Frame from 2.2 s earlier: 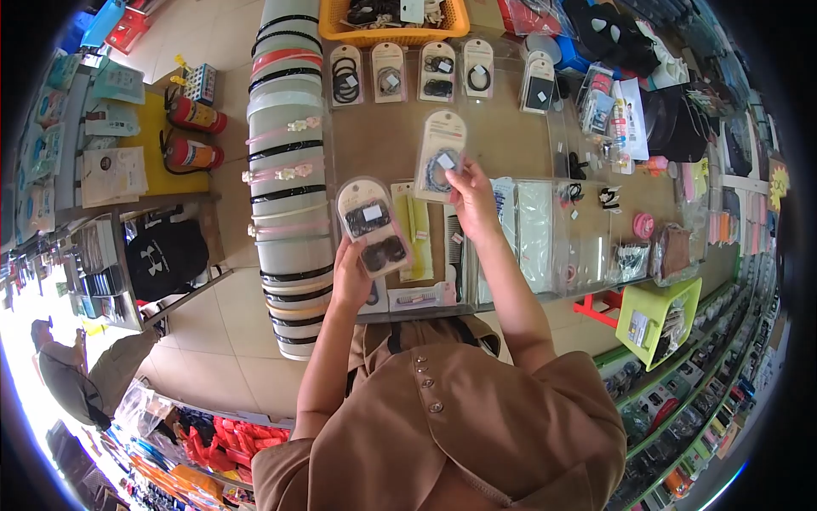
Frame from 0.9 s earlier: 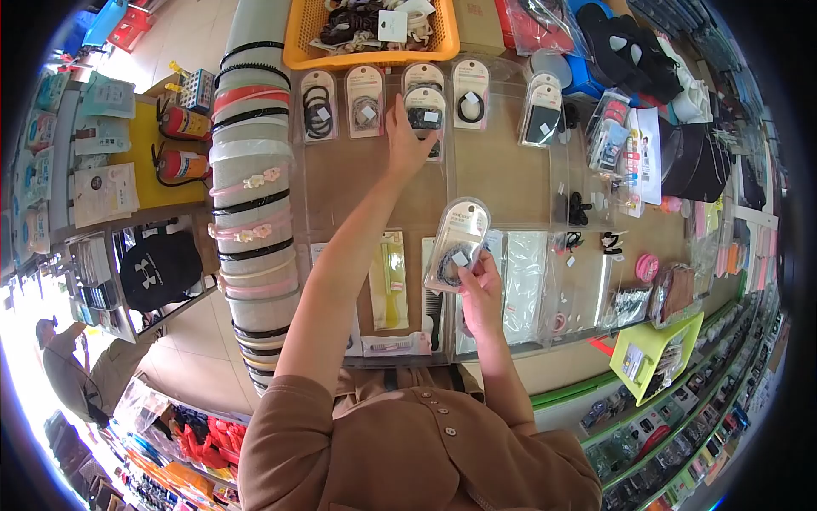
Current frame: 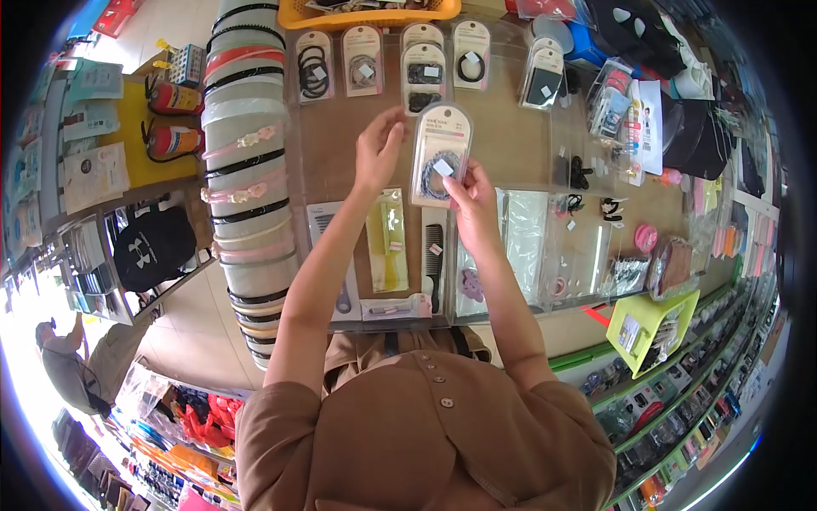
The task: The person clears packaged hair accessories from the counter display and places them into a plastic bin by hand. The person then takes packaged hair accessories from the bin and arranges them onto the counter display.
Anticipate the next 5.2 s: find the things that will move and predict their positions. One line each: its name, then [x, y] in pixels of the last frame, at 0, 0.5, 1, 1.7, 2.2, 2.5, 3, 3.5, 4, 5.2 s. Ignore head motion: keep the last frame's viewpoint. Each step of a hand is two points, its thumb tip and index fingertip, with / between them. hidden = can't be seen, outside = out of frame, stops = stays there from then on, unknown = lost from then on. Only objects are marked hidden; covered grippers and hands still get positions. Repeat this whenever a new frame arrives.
blue-grey braided hair tie pack: [440, 156] [375, 115] [365, 76] [364, 72] [365, 80] [365, 80] [365, 80] [365, 80] [365, 80] hidden
left hand: [404, 131]/[402, 110] [357, 134]/[350, 112] [357, 105]/[339, 78] [361, 98]/[339, 75] [394, 273]/[395, 243] [418, 354]/[433, 339] [478, 397]/[494, 392] [543, 425]/[550, 420] [582, 413]/[587, 409] [657, 343]/[662, 335]
right hand: [447, 178]/[453, 158] [381, 145]/[398, 112] [372, 109]/[387, 77] [371, 104]/[387, 75] [392, 285]/[391, 269] [413, 354]/[417, 346] [468, 395]/[472, 391] [537, 423]/[541, 418] [578, 413]/[581, 408] [656, 347]/[660, 343]

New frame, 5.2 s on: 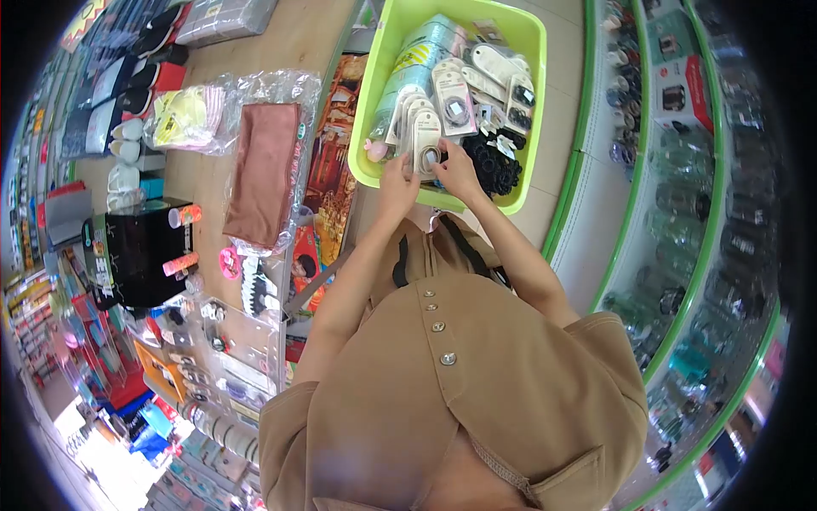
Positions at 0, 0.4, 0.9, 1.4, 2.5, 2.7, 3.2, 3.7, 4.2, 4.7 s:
beige hair tie pack: [426, 144] [420, 143] [354, 127] [345, 140] [359, 97] [359, 106] [330, 147] [327, 165] [332, 144] [357, 112]
dark brown hair tie pack: hidden hidden [421, 142] [416, 146] [403, 120] [413, 107] [357, 166] [353, 179] [360, 158] [379, 137]
purple hair tie pack: hidden hidden hidden hidden hidden hidden [410, 125] [421, 126] [421, 138] [402, 128]
left hand: [414, 174]/[405, 153] [414, 168]/[411, 154] [346, 152]/[345, 137] [340, 164]/[340, 149] [376, 139]/[363, 113] [368, 139]/[353, 115] [349, 175]/[336, 159] [343, 189]/[332, 177] [354, 171]/[338, 156] [381, 147]/[361, 128]
right hand: [434, 164]/[441, 141] [450, 153]/[450, 135] [429, 158]/[443, 136] [409, 166]/[437, 121] [398, 151]/[428, 93] [402, 138]/[430, 87] [368, 184]/[376, 137] [410, 149]/[441, 122] [411, 158]/[437, 122] [398, 166]/[429, 111]

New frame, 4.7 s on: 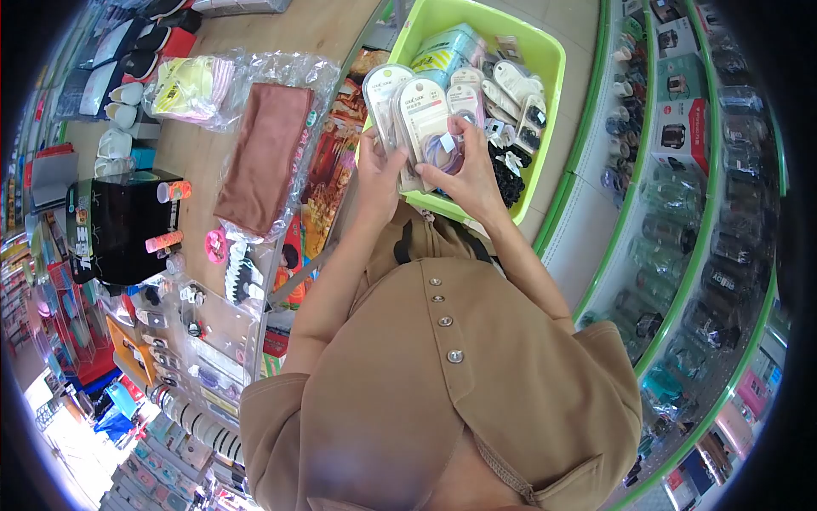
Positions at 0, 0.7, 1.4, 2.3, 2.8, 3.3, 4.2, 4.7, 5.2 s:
beige hair tie pack: [386, 109] [247, 240] [237, 423] [229, 460] [199, 430] [203, 426] stops
dark brown hair tie pack: [403, 138] [276, 248] hidden [231, 456] [202, 428] [207, 428] stops
purple hair tie pack: [431, 133] [278, 259] [241, 445] [212, 465] [182, 433] [169, 400] stops
left hand: [406, 148]/[386, 125] [296, 261]/[268, 244] [259, 427]/[246, 421] [234, 457]/[235, 456] [206, 434]/[205, 429] [210, 435]/[209, 428] stops
right hand: [421, 170]/[458, 120] [324, 264]/[313, 212] [266, 420]/[245, 407] [227, 451]/[220, 444] [196, 419]/[192, 410] [177, 385]/[172, 376] [179, 384]/[168, 372] [178, 381]/[161, 371] [175, 379]/[158, 370]

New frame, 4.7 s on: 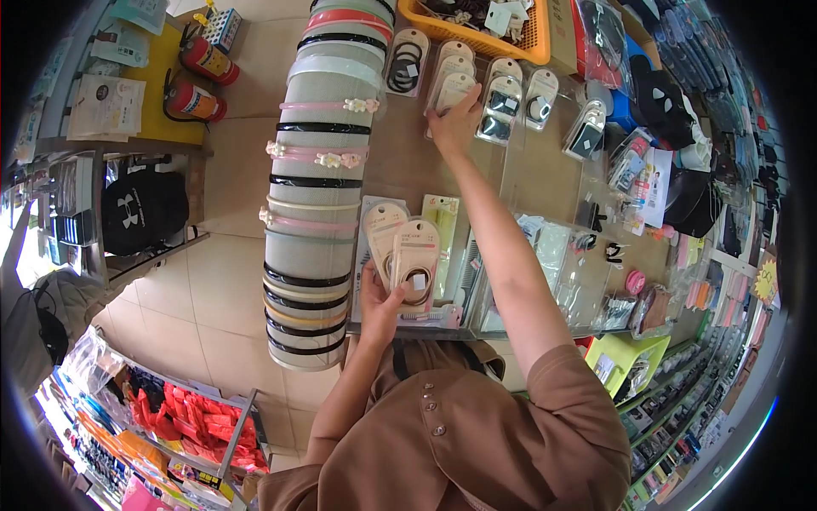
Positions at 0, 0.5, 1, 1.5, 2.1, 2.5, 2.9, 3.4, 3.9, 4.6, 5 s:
beige hair tie pack: [383, 240] [382, 242] [389, 240] [395, 206] [395, 219] [392, 231] [397, 237] [394, 240] stops
dark brown hair tie pack: [415, 267] [413, 267] [419, 267] [431, 232] [463, 131] [447, 120] [445, 122] [443, 116] stops
purple hair tie pack: [449, 103] [449, 96] [447, 98] [453, 78] stops
left hand: [406, 285]/[385, 257] [404, 287]/[382, 258] [410, 285]/[388, 256] [422, 259]/[398, 226] [396, 252]/[393, 235] [391, 262]/[386, 243] [396, 267]/[392, 249] stops
right hand: [428, 112]/[481, 88] [429, 104]/[483, 78] [425, 101]/[483, 81] [448, 229]/[450, 207] [466, 143]/[477, 131] [449, 133]/[465, 120] [429, 130]/[476, 104] [424, 106]/[482, 81] [431, 104]/[487, 84] [428, 100]/[483, 77] [425, 99]/[484, 80]

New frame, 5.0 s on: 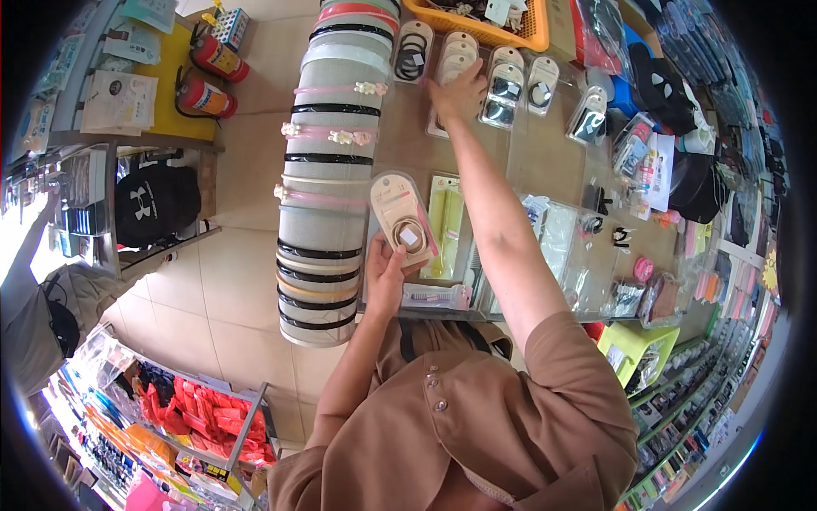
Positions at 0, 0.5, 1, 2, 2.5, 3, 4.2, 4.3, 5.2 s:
beige hair tie pack: [403, 220] [446, 169] [454, 127] [451, 125] [471, 143] [471, 143] hidden hidden hidden
grey hair tie pack: hidden hidden hidden hidden hidden [655, 408] [669, 390] stops
left hand: [403, 247]/[399, 231] [437, 198]/[436, 179] [442, 148]/[429, 118] [439, 150]/[435, 116] [537, 359]/[549, 346] [574, 413]/[582, 410] [639, 384]/[642, 380] [642, 384]/[645, 379] [656, 366]/[655, 363]
right hand: [431, 85]/[486, 67] [461, 178]/[461, 163] [458, 138]/[470, 133] [492, 218]/[512, 195] [539, 374]/[549, 364] [564, 411]/[569, 407] [649, 375]/[653, 379] stops

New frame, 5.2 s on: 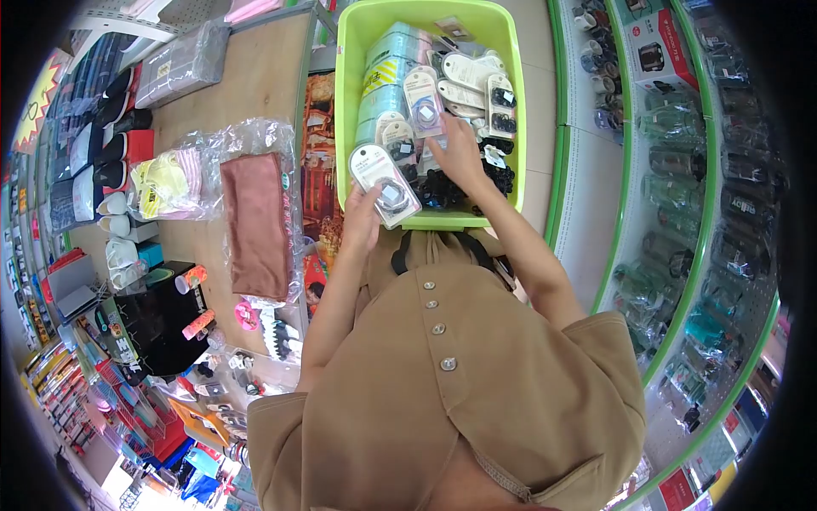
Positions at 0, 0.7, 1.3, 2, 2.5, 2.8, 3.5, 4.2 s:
grey hair tie pack: [384, 185] [335, 196] [332, 193] [314, 204] [325, 211] [318, 214] [327, 207] [357, 202]
blue and lilac hair tie pack: [425, 103] [415, 103] [358, 181] [345, 196] [348, 204] [343, 209] [354, 197] [370, 183]
blue hair tie pack: hidden hidden [406, 94] [408, 88] [402, 81] [405, 75] [403, 71] [386, 166]
left hand: [376, 184]/[377, 172] [353, 188]/[351, 173] [358, 183]/[358, 168] [349, 199]/[343, 183] [353, 205]/[345, 189] [347, 213]/[338, 196] [358, 198]/[350, 182] [384, 181]/[369, 157]
right hand: [426, 144]/[442, 114] [421, 133]/[434, 122] [381, 200]/[384, 173] [414, 109]/[424, 99] [391, 100]/[415, 81] [389, 95]/[417, 76] [432, 72]/[437, 58] [443, 209]/[409, 196]

